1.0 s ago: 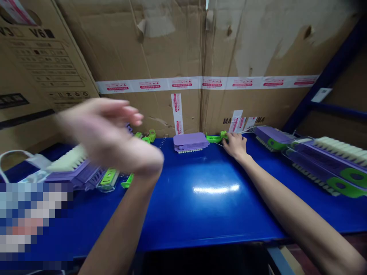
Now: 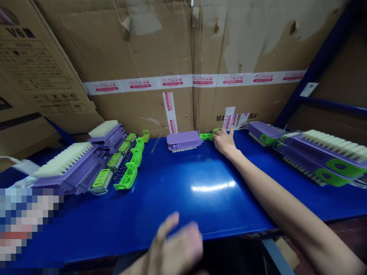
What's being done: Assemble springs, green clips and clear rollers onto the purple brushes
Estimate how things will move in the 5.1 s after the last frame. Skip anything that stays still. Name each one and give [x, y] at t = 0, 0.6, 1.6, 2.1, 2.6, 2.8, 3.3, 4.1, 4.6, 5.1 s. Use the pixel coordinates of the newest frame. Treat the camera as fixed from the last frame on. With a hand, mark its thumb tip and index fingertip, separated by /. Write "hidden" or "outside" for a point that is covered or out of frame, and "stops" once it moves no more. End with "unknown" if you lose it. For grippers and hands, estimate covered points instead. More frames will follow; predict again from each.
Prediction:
green end clip: [207, 137] [212, 126] [197, 150] [200, 151] [201, 142] [201, 141] [197, 146] [198, 142] [197, 145] [197, 147]
left hand: [185, 246]/[192, 223] [182, 147]/[178, 138] [187, 148]/[184, 134] [193, 155]/[183, 136] [194, 150]/[184, 138] [189, 151]/[185, 135] [196, 152]/[187, 132] [194, 150]/[191, 134] [195, 154]/[193, 134] [192, 149]/[186, 134]
right hand: [215, 138]/[211, 138] [215, 128]/[216, 119] [198, 147]/[197, 138] [198, 144]/[198, 139] [201, 139]/[198, 133] [201, 137]/[199, 138] [195, 136]/[195, 141] [195, 141]/[196, 132] [195, 142]/[193, 133] [196, 139]/[197, 132]

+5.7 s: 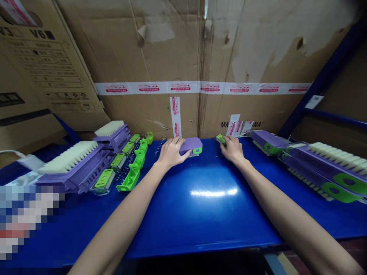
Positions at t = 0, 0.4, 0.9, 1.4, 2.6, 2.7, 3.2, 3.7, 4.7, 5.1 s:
purple brush: [188, 146] [186, 143] [190, 142] [192, 144] [190, 137] stops
green end clip: [197, 150] [195, 146] hidden hidden [180, 140] stops
green slotted plate: [221, 139] [221, 140] [218, 141] [218, 141] [196, 157] [196, 157] [195, 156] [193, 155] stops
cream roller block: [222, 143] [222, 143] [222, 143] [222, 143] [222, 143] [222, 143] [218, 140] [227, 138] [229, 138] [229, 143]
left hand: [190, 150]/[185, 141] [184, 147]/[181, 138] [198, 155]/[198, 146] [195, 158]/[196, 146] [193, 158]/[193, 154] [192, 158]/[193, 155] [193, 159]/[193, 154] [193, 158]/[193, 152] [191, 158]/[191, 152] [175, 144]/[172, 143]
right hand: [222, 144]/[221, 137] [223, 146]/[221, 140] [223, 145]/[218, 141] [223, 146]/[218, 137] [199, 157]/[192, 154] [201, 154]/[195, 151] [220, 137]/[220, 136] [223, 135]/[224, 136] [236, 133]/[234, 133] [230, 139]/[233, 137]

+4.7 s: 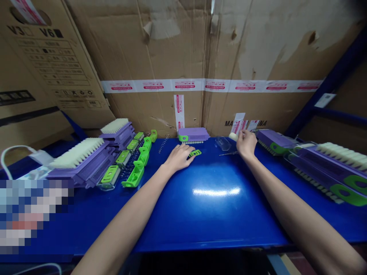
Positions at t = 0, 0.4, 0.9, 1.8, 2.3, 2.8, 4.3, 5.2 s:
green slotted plate: [195, 153] [194, 153] [194, 153] [194, 153] [193, 151] [194, 147] stops
metal coil spring: [163, 144] [165, 138] [168, 129] [197, 139] [211, 145] [207, 146] stops
cream roller block: [234, 137] [233, 142] [234, 143] [234, 146] stops
left hand: [194, 156]/[194, 150] [179, 142]/[176, 141] [168, 140]/[168, 139] [190, 144]/[190, 138] [191, 153]/[193, 149] [194, 150]/[198, 148] [197, 150]/[197, 147] [194, 148]/[194, 140]
right hand: [240, 132]/[239, 132] [234, 138]/[237, 136] [229, 135]/[230, 133] [207, 148]/[207, 145] [205, 148]/[206, 147] [198, 147]/[204, 147] [198, 148]/[204, 146] [197, 151]/[199, 145]

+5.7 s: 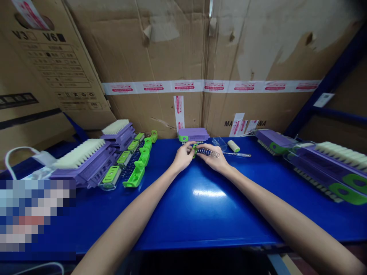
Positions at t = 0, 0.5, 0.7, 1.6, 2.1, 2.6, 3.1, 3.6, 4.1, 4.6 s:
green slotted plate: [195, 150] [195, 151] [195, 152] [195, 153] [195, 154] [196, 153] [196, 154] [198, 155] stops
metal coil spring: [208, 152] [206, 150] [207, 153] [206, 154] [207, 151] [209, 151] [208, 153] [202, 149] [202, 151] [198, 147]
left hand: [195, 150]/[197, 143] [196, 149]/[192, 145] [196, 150]/[194, 145] [197, 154]/[197, 147] [196, 153]/[197, 146] [197, 152]/[197, 146] [197, 152]/[198, 146] [200, 156]/[201, 146] [201, 157]/[203, 147] [202, 157]/[204, 149]

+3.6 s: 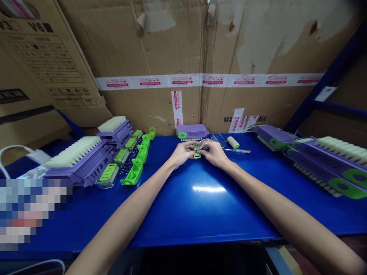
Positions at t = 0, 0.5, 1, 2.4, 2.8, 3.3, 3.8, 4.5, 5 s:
green slotted plate: [197, 152] [196, 154] [195, 154] [197, 154] [196, 148] [194, 144] [194, 142] [183, 140] [190, 140]
metal coil spring: [201, 146] [201, 148] [197, 143] [203, 147] [199, 140] [209, 144] [207, 141] [193, 138] [199, 139]
left hand: [199, 153]/[200, 143] [200, 153]/[202, 144] [201, 154]/[202, 146] [202, 156]/[205, 147] [197, 151]/[198, 140] [201, 152]/[198, 137] [200, 147]/[197, 135] [188, 140]/[186, 135] [200, 142]/[196, 139]
right hand: [197, 150]/[195, 148] [199, 150]/[195, 147] [195, 154]/[198, 149] [197, 153]/[197, 147] [196, 150]/[193, 141] [198, 148]/[196, 144] [197, 144]/[199, 136] [216, 141]/[220, 135] [200, 139]/[200, 138]

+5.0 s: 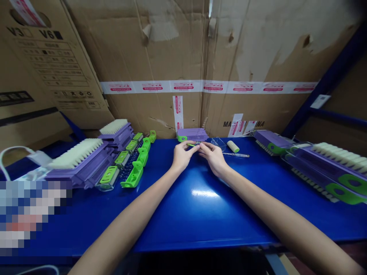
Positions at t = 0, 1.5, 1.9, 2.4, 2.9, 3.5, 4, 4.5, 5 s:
purple brush: [192, 135] [185, 142] [192, 144] [193, 143] [193, 142] [191, 143] stops
green slotted plate: [190, 144] [216, 144] [207, 142] [207, 139] hidden hidden hidden hidden hidden
cream roller block: [233, 147] [233, 147] [233, 147] [233, 147] [233, 147] hidden hidden hidden [224, 143]
clear plastic cover: [219, 143] [219, 143] [219, 143] [219, 143] [219, 143] [219, 143] [216, 144] [210, 143] [209, 145]
left hand: [200, 146]/[196, 143] [186, 149]/[185, 133] [194, 152]/[191, 134] [195, 151]/[191, 134] [197, 151]/[192, 133] [192, 150]/[189, 134] [192, 150]/[189, 134] stops
right hand: [200, 143]/[200, 142] [215, 143]/[213, 136] [207, 145]/[207, 136] [207, 141]/[208, 141] [207, 141]/[203, 141] [218, 144]/[222, 133] [216, 137]/[222, 128] [209, 145]/[213, 139] [222, 145]/[222, 137]

